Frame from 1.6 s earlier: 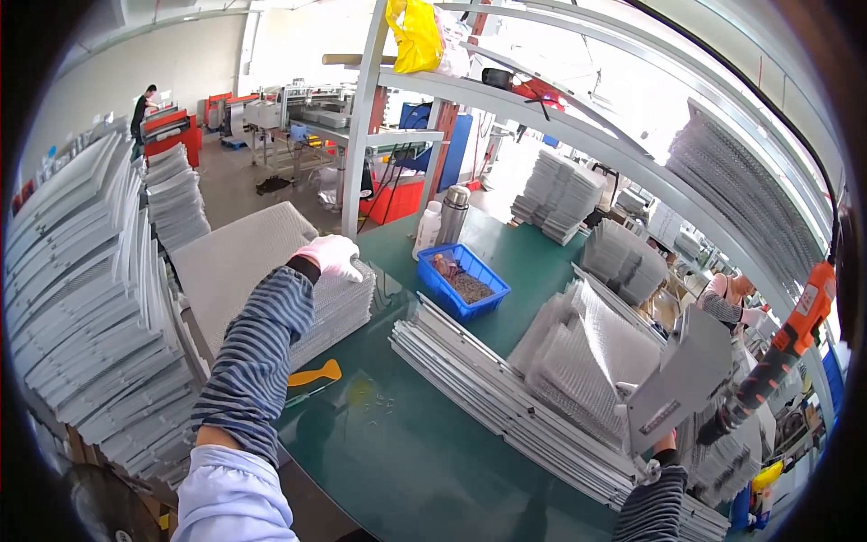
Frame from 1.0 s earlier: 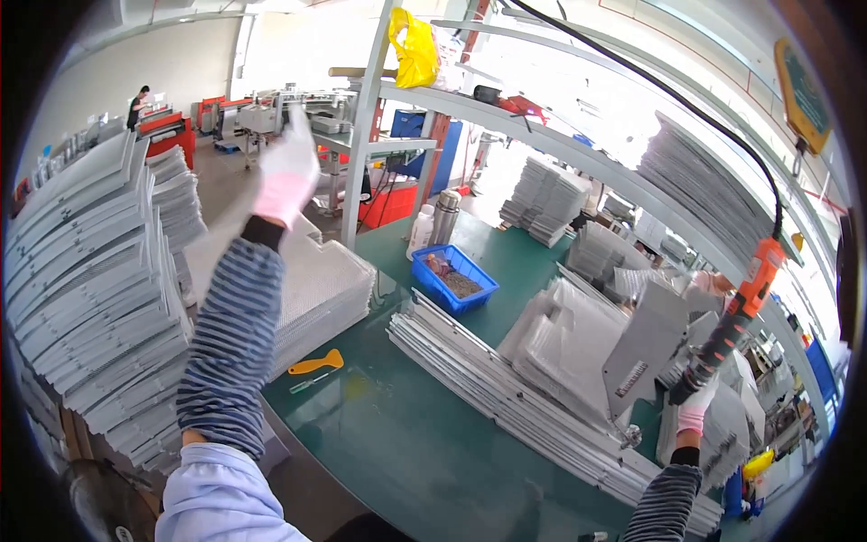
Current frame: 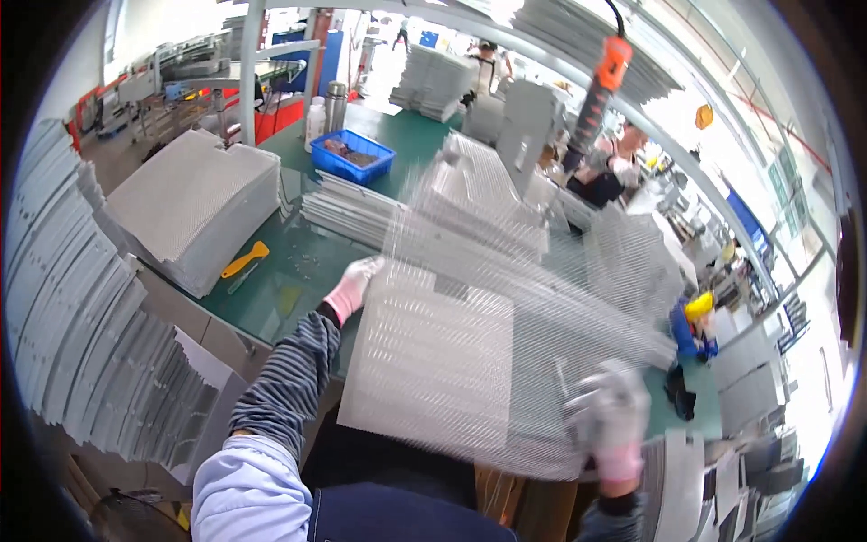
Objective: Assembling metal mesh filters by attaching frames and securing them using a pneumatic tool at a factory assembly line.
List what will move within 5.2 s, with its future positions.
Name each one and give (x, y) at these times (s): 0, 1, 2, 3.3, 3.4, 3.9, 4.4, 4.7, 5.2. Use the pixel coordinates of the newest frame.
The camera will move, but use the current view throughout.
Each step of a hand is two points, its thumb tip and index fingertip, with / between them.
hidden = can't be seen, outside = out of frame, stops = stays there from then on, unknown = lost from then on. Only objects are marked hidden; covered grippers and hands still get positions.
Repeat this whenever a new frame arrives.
notched metal mesh sheet: (522, 318) (446, 359) (426, 353) (416, 354) hidden hidden hidden hidden hidden
notched metal mesh sheet: (681, 488) (681, 488) (690, 472) (475, 364) (435, 368) (437, 361) (436, 345) (431, 332) (450, 406)
left hand: (384, 261)/(392, 258) (405, 266)/(413, 261) (381, 251)/(394, 250) (378, 251)/(390, 252) (371, 249)/(388, 255) (397, 263)/(407, 258) (388, 251)/(393, 242) (362, 236)/(369, 227) (401, 299)/(404, 276)
right hand: (608, 396)/(610, 370) (507, 390)/(504, 375) (695, 497)/(700, 492) (598, 394)/(600, 379) (534, 380)/(535, 363) (517, 380)/(519, 365) (515, 379)/(529, 362) (483, 410)/(486, 396) (537, 390)/(532, 377)

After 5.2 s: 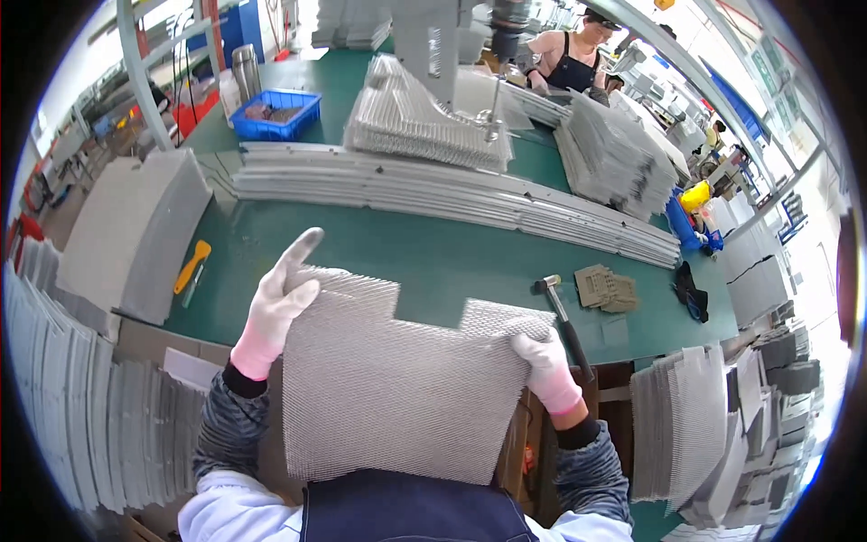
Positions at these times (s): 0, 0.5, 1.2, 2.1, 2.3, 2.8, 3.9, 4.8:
notched metal mesh sheet: (404, 386) (413, 375) (399, 385) (391, 389) (391, 385) (390, 385) (389, 352) (393, 375)
small olive metal plate: (606, 287) (606, 287) (465, 259) (414, 296) (415, 297) (408, 311) (425, 284) (459, 307)
long aluminium frame strip: hidden hidden hidden hidden hidden hidden (415, 201) (205, 229)
left hand: (312, 278)/(314, 246) (415, 320)/(410, 318) (414, 326)/(434, 294) (389, 309)/(385, 296) (386, 307)/(384, 300) (379, 300)/(386, 292) (335, 269)/(345, 252) (342, 272)/(353, 243)
right hand: (512, 338)/(504, 322) (560, 286)/(571, 277) (471, 267)/(466, 253) (426, 295)/(418, 284) (427, 298)/(418, 286) (421, 309)/(406, 302) (567, 241)/(564, 236) (380, 269)/(369, 251)

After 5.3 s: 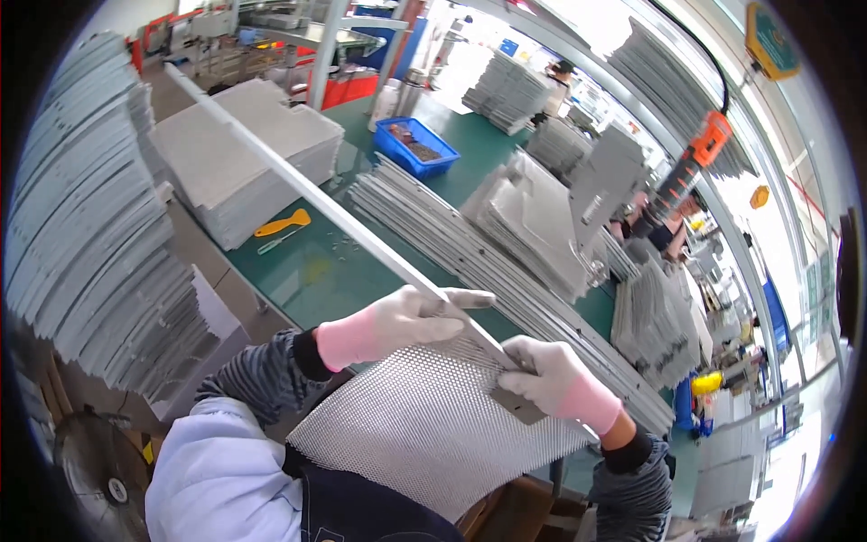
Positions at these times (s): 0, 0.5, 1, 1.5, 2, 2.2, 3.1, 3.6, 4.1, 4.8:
notched metal mesh sheet: (433, 427) (467, 430) (467, 431) (662, 396) (699, 375) (637, 365) (558, 163) (549, 192) (531, 345) (423, 421)
small olive metal plate: (518, 402) (504, 401) (542, 419) (767, 410) (787, 360) (722, 314) outside (540, 17) (419, 281) (330, 388)
long aluminium frame strip: (366, 237) (472, 348) (485, 312) (786, 305) (769, 190) (659, 169) outside outside (388, 285) (312, 380)
left hand: (460, 326)/(483, 301) (403, 297)/(417, 286) (472, 334)/(474, 318) (770, 263)/(758, 237) (530, 347)/(540, 324) (454, 369)/(469, 362) (348, 144)/(364, 154) (365, 174)/(388, 180) (432, 454)/(440, 446) (473, 373)/(467, 359)
right hand: (514, 374)/(511, 357) (592, 455)/(583, 430) (549, 434)/(553, 393) (779, 396)/(781, 351) (796, 340)/(791, 315) (724, 287)/(722, 264) (748, 52)/(738, 67) (703, 189)/(681, 221) (660, 363)/(656, 352) (520, 423)/(517, 415)

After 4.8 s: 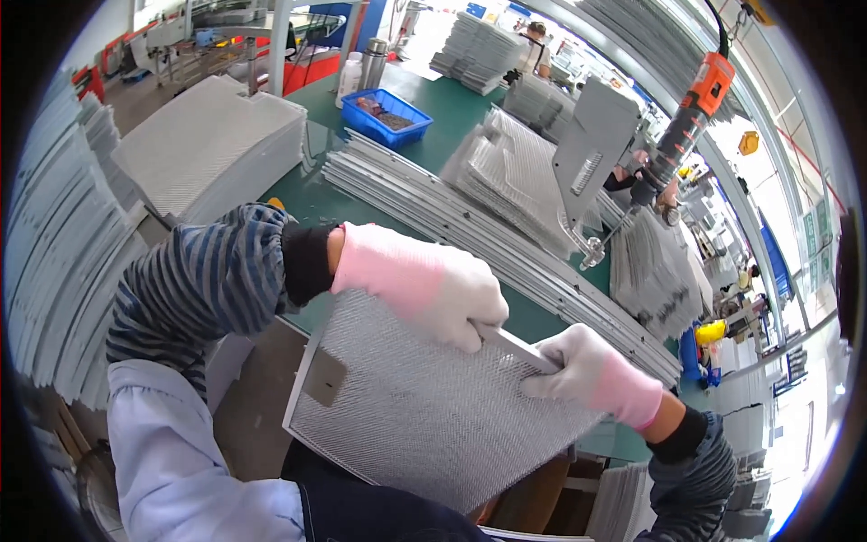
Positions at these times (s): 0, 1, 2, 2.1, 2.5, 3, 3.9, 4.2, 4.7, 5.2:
notched metal mesh sheet: (427, 400) (451, 411) (429, 409) (427, 412) (432, 396) (448, 205) (512, 428) (502, 422) (447, 365) (574, 310)
small olive metal plate: (325, 378) (346, 387) (333, 380) (347, 368) (367, 351) (426, 388) (581, 462) (570, 464) (521, 375) (538, 375)
long aluminium frame strip: (305, 373) (332, 383) (375, 264) (381, 272) (389, 307) (254, 224) (587, 467) (493, 312) (536, 302) (508, 362)
left hand: (473, 344)/(465, 329) (491, 357)/(457, 343) (512, 361)/(508, 346) (499, 355)/(494, 340) (311, 320)/(300, 314) (276, 157)/(281, 115) (497, 330)/(490, 316) (452, 368)/(491, 310) (370, 280)/(381, 261) (463, 184)/(465, 164)
right hand: (528, 390)/(525, 381) (552, 386)/(542, 371) (552, 389)/(534, 356) (547, 388)/(530, 369) (538, 389)/(536, 385) (585, 336)/(583, 329) (544, 355)/(541, 353) (507, 339)/(507, 338) (461, 457)/(458, 419) (604, 381)/(610, 365)

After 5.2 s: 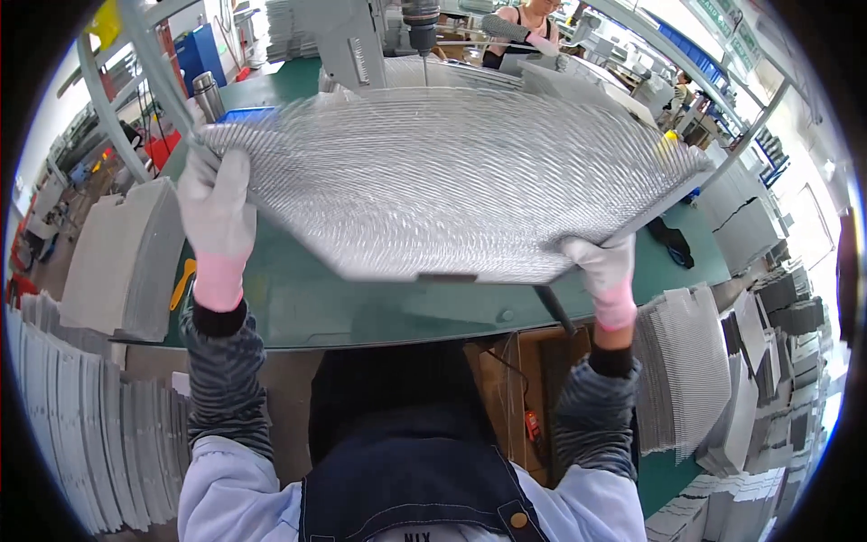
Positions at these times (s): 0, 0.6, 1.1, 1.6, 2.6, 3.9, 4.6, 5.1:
notched metal mesh sheet: (447, 190) (389, 289) (357, 332) (351, 358) (354, 350) (359, 368) (362, 170) (282, 165)
small olive metal plate: (447, 276) (393, 397) (362, 421) hidden hidden hidden (257, 205) (230, 175)
long aluminium frame strip: (406, 280) (362, 405) (277, 425) (255, 377) (246, 407) (407, 277) (237, 116) (247, 106)
left hand: (259, 153)/(254, 136) (225, 231)/(227, 236) (225, 255)/(220, 193) (231, 289)/(252, 197) (360, 293)/(390, 258) (386, 303)/(388, 251) (234, 226)/(237, 217) (433, 196)/(419, 118)
right hand: (547, 244)/(546, 225) (539, 242)/(518, 213) (513, 281)/(504, 264) (508, 288)/(488, 272) (461, 297)/(446, 265) (468, 273)/(472, 247) (596, 140)/(564, 140) (470, 186)/(451, 152)

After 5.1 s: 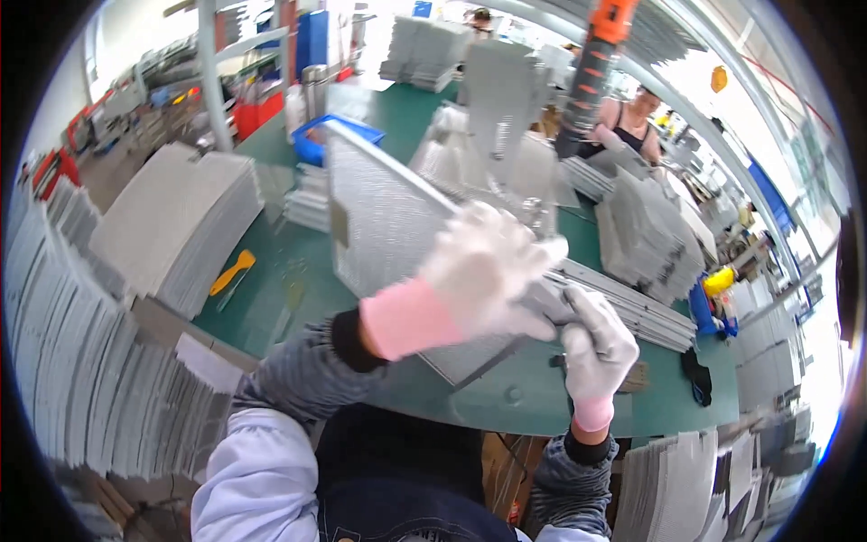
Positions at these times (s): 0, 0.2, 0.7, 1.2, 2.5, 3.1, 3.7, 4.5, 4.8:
notched metal mesh sheet: (400, 237) (402, 230) (419, 235) (421, 232) (408, 237) (405, 231) (410, 226) (414, 231) (407, 223)
small olive metal plate: (340, 224) (346, 205) (358, 208) (363, 208) (344, 207) stops
long aluminium frame strip: (379, 156) (382, 152) (410, 152) (407, 149) (403, 157) (396, 157) (403, 153) (417, 154) (409, 147)
small black-handled hammer: (562, 373) (562, 373) (589, 361) (770, 259) (636, 222) (563, 405) stops
orange and black power screwdriver with grey feeder: (591, 75) (591, 75) (591, 75) (591, 75) (591, 75) (591, 75) (671, 91) (703, 83) (657, 89)
left hand: (537, 329)/(553, 253) (521, 321)/(525, 253) (546, 271)/(547, 233) (538, 291)/(529, 262) (560, 282)/(536, 254) (552, 290)/(540, 258) (549, 282)/(537, 259) (557, 289)/(569, 255) (558, 293)/(560, 265)
right hand: (568, 326)/(566, 292) (564, 339)/(562, 319) (565, 339)/(559, 331) (657, 230)/(644, 210) (626, 247)/(609, 212) (604, 282)/(615, 255) (646, 41)/(649, 49) (713, 23)/outside (661, 27)/(641, 25)

